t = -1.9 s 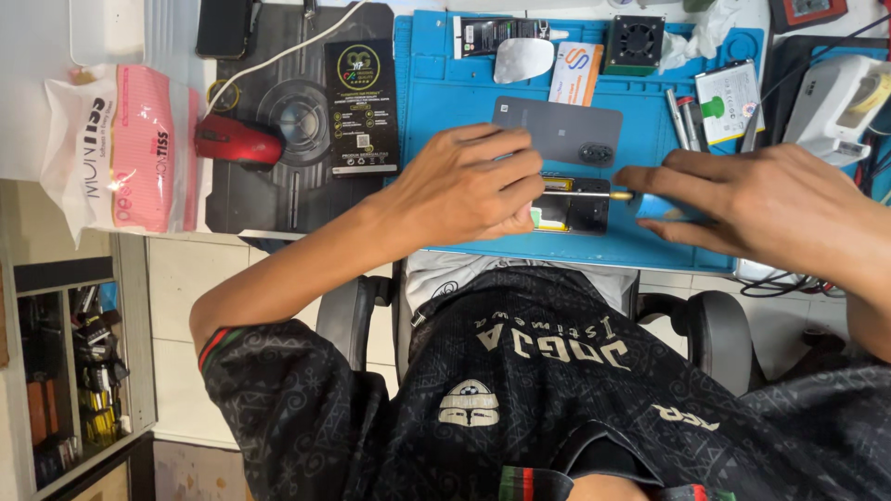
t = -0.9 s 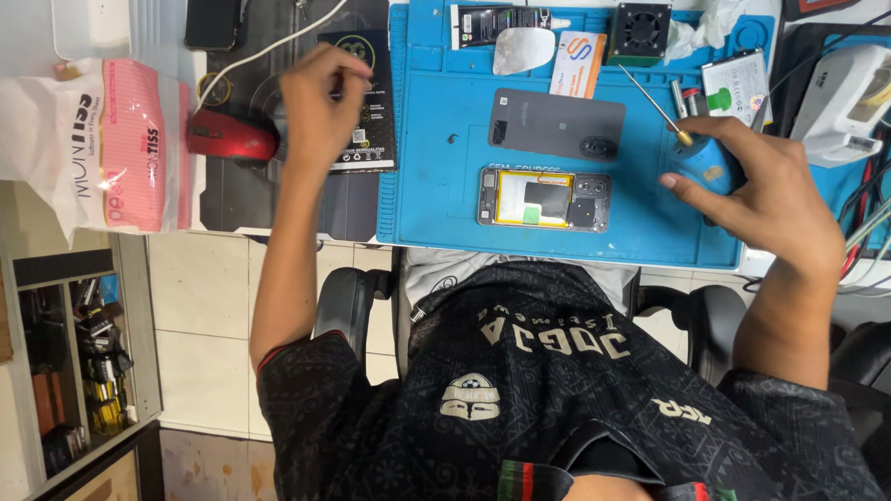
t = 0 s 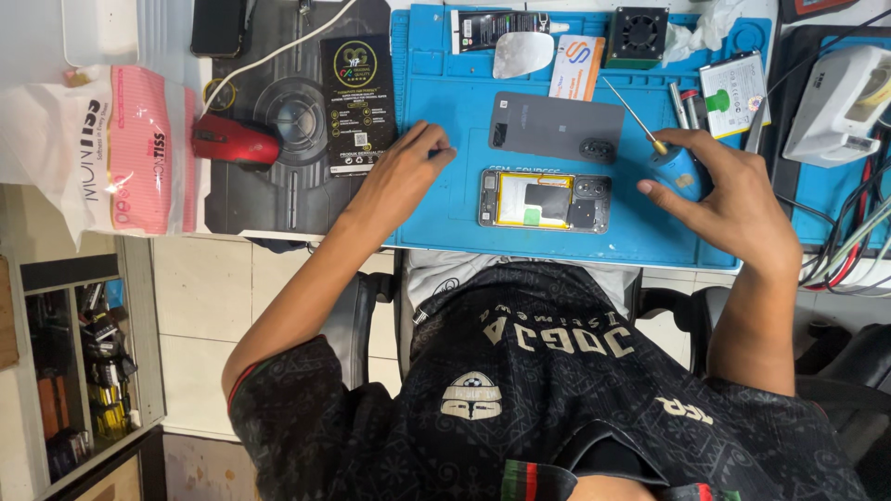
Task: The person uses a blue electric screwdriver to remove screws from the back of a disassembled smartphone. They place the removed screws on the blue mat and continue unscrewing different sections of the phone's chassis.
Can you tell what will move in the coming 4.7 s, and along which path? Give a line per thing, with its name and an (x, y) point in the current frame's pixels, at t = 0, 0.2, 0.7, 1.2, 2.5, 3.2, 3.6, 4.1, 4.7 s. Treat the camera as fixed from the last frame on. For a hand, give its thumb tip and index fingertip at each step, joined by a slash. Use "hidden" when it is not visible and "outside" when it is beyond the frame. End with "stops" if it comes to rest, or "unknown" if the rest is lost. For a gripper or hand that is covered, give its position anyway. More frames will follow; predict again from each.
blue electric screwdriver: (675, 170) (675, 169) (673, 166) (670, 167) (655, 172) (635, 187) (710, 169) (621, 226) (638, 226)
opened smartphone with exposed battery: (544, 200) (544, 200) (544, 200) (544, 200) (544, 200) (566, 169) (549, 90) (526, 112) (513, 107)
left hand: (429, 170)/(448, 152) (445, 156)/(443, 148) (422, 38)/(422, 37) (428, 40)/(435, 35) (466, 116)/(452, 78) (548, 198)/(522, 83) (613, 139)/(581, 41) (621, 119)/(587, 64) (604, 128)/(588, 68)
right hand: (645, 187)/(662, 134) (645, 188)/(662, 132) (644, 184)/(661, 129) (641, 187)/(661, 131) (613, 199)/(650, 139) (583, 229)/(632, 154) (640, 177)/(724, 108) (590, 232)/(626, 173) (615, 234)/(656, 167)

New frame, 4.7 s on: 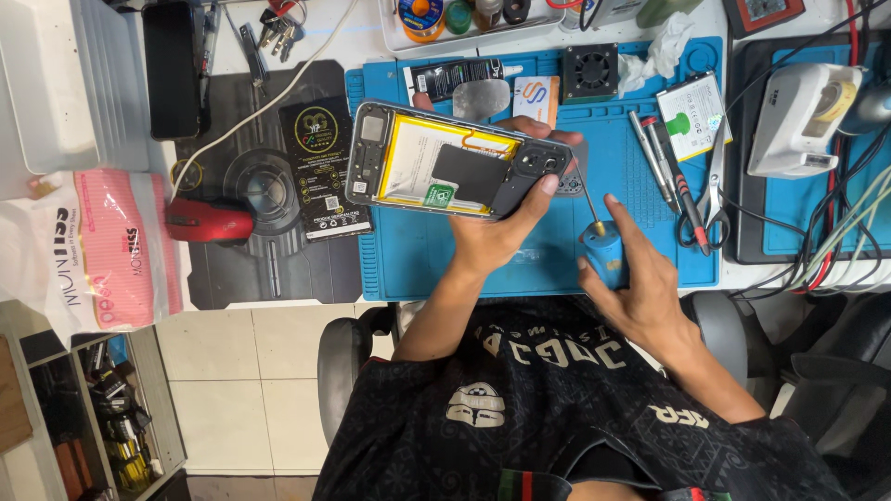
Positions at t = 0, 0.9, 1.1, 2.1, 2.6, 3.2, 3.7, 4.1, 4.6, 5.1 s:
blue electric screwdriver: (603, 253) (618, 245) (614, 246) (614, 260) (618, 258) (626, 255) (620, 255) stops
opened smartphone with exposed battery: (461, 164) (452, 141) (449, 140) (445, 131) (450, 132) (449, 129) (461, 131) (467, 133) stops
left hand: (551, 174)/(525, 122) (523, 173)/(450, 80) (511, 166)/(457, 82) (497, 158)/(477, 91) (502, 162)/(494, 98) (495, 163)/(479, 87) (508, 165)/(498, 106) (512, 171)/(516, 116) (517, 171)/(531, 153) (517, 167)/(525, 136)
right hand: (583, 261)/(612, 196) (600, 262)/(614, 193) (599, 265)/(609, 198) (600, 280)/(601, 214) (603, 275)/(607, 211) (610, 271)/(616, 206) (607, 275)/(605, 212) (606, 271)/(607, 209) (602, 269)/(607, 207) (597, 273)/(602, 211)

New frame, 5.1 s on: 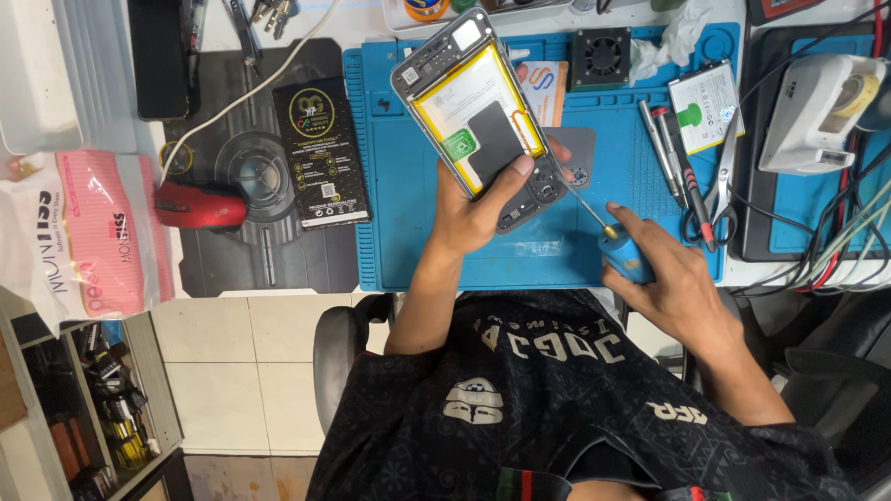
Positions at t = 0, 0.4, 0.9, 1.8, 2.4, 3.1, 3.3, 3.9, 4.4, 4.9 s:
blue electric screwdriver: (622, 252) (623, 250) (629, 249) (625, 247) (623, 243) (620, 240) (616, 239) (606, 235) (618, 231) (603, 231)
opened smartphone with exposed battery: (477, 121) (480, 120) (479, 121) (493, 126) (497, 129) (499, 132) (503, 135) (501, 139) (505, 142) (506, 145)
left hand: (528, 158)/(538, 124) (531, 158)/(543, 130) (529, 158)/(546, 135) (538, 167)/(554, 145) (541, 171)/(560, 152) (544, 179)/(562, 152) (542, 193)/(557, 125) (553, 157)/(556, 119) (553, 154)/(558, 122) (551, 152)/(556, 131)
right hand: (605, 268)/(614, 205) (603, 267)/(614, 201) (608, 266)/(621, 204) (606, 264)/(618, 199) (606, 258)/(617, 195) (598, 249)/(614, 191) (591, 251)/(611, 193) (585, 245)/(596, 191) (591, 237)/(613, 188) (583, 239)/(597, 183)

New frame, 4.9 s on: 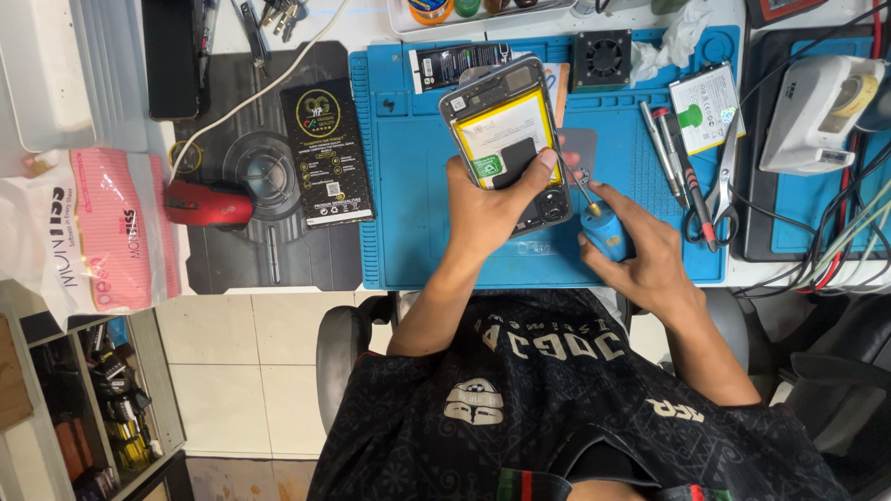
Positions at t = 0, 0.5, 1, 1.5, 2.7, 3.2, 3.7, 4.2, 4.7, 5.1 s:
blue electric screwdriver: (603, 231) (609, 224) (611, 217) (608, 219) (616, 215) (595, 225) (639, 194) (590, 228) (606, 207) (587, 227)
opened smartphone with exposed battery: (505, 146) (519, 150) (523, 152) (514, 156) (527, 157) (516, 156) (523, 168) (516, 156) stops
right hand: (582, 240)/(597, 184) (586, 231)/(602, 175) (586, 225)/(611, 167) (584, 223)/(602, 171) (591, 221)/(616, 169) (575, 234)/(593, 176) (611, 197)/(645, 140) (568, 237)/(588, 180) (578, 213)/(610, 156) (565, 235)/(585, 177)

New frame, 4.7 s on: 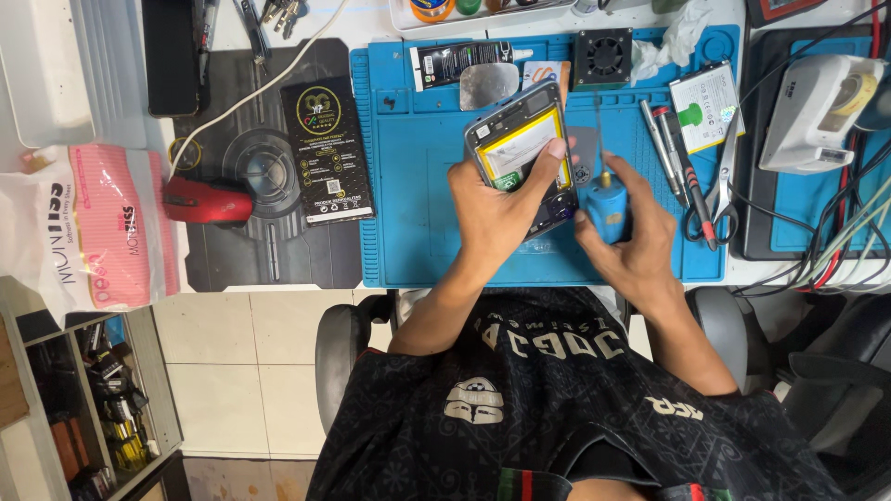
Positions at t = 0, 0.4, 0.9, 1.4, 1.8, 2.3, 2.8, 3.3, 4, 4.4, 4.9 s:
blue electric screwdriver: (607, 206) (588, 225) (586, 226) (589, 233) (598, 226) (626, 199) (622, 215) (624, 207) (648, 192) (659, 192) (647, 194)
opened smartphone with exposed battery: (522, 157) (517, 154) (518, 153) (516, 156) (524, 162) (525, 169) (530, 175) (531, 175) (528, 184) (507, 191) (507, 194)
left hand: (558, 147)/(556, 128) (550, 138)/(545, 121) (550, 139)/(545, 121) (552, 142)/(549, 122) (561, 151)/(548, 133) (555, 160)/(555, 137) (556, 162)/(558, 142) (558, 161)/(563, 139) (555, 166)/(560, 152) (538, 182)/(539, 161) (542, 192)/(540, 162)
right hand: (579, 212)/(612, 155) (566, 234)/(587, 176) (566, 237)/(586, 176) (570, 243)/(588, 185) (575, 234)/(599, 174) (603, 211)/(634, 145) (601, 226)/(620, 161) (604, 219)/(622, 153) (627, 211)/(644, 141) (646, 219)/(650, 148) (636, 223)/(638, 151)

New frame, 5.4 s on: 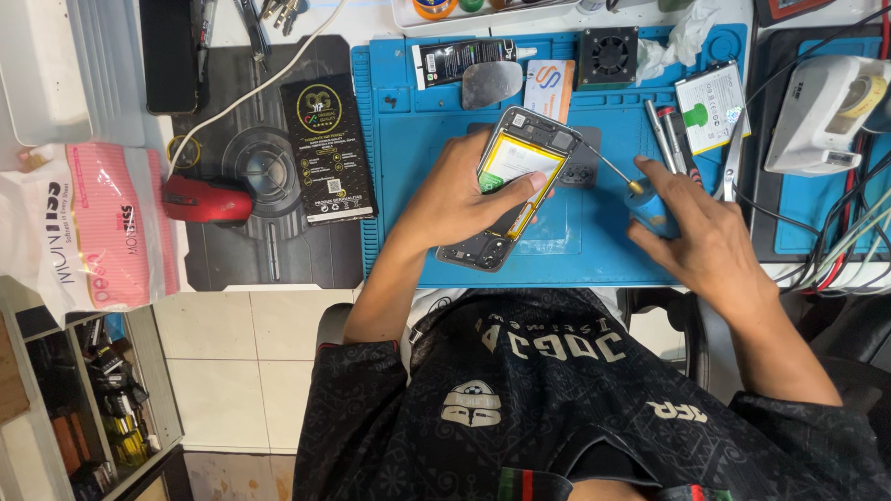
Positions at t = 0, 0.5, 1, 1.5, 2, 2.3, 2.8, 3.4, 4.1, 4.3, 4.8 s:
blue electric screwdriver: (647, 206) (644, 203) (630, 205) (624, 204) (620, 208) (618, 209) stops
opened smartphone with exposed battery: (508, 188) (506, 189) (492, 200) (486, 201) (479, 200) (477, 197) (471, 201) (481, 195) stops
left hand: (540, 183)/(539, 158) (539, 185)/(533, 160) (531, 198)/(530, 171) (526, 200)/(529, 152) (520, 202)/(544, 128) (518, 198)/(540, 123) (518, 184)/(531, 150) (519, 171)/(506, 111) (525, 176)/(522, 130) (527, 177)/(536, 136) (529, 177)/(535, 139)
right hand: (631, 229)/(643, 159) (629, 224)/(639, 156) (620, 229)/(622, 159) (615, 230)/(615, 162) (613, 234)/(612, 163) (610, 235)/(609, 164) (605, 236)/(606, 165) (606, 242)/(611, 172) stops

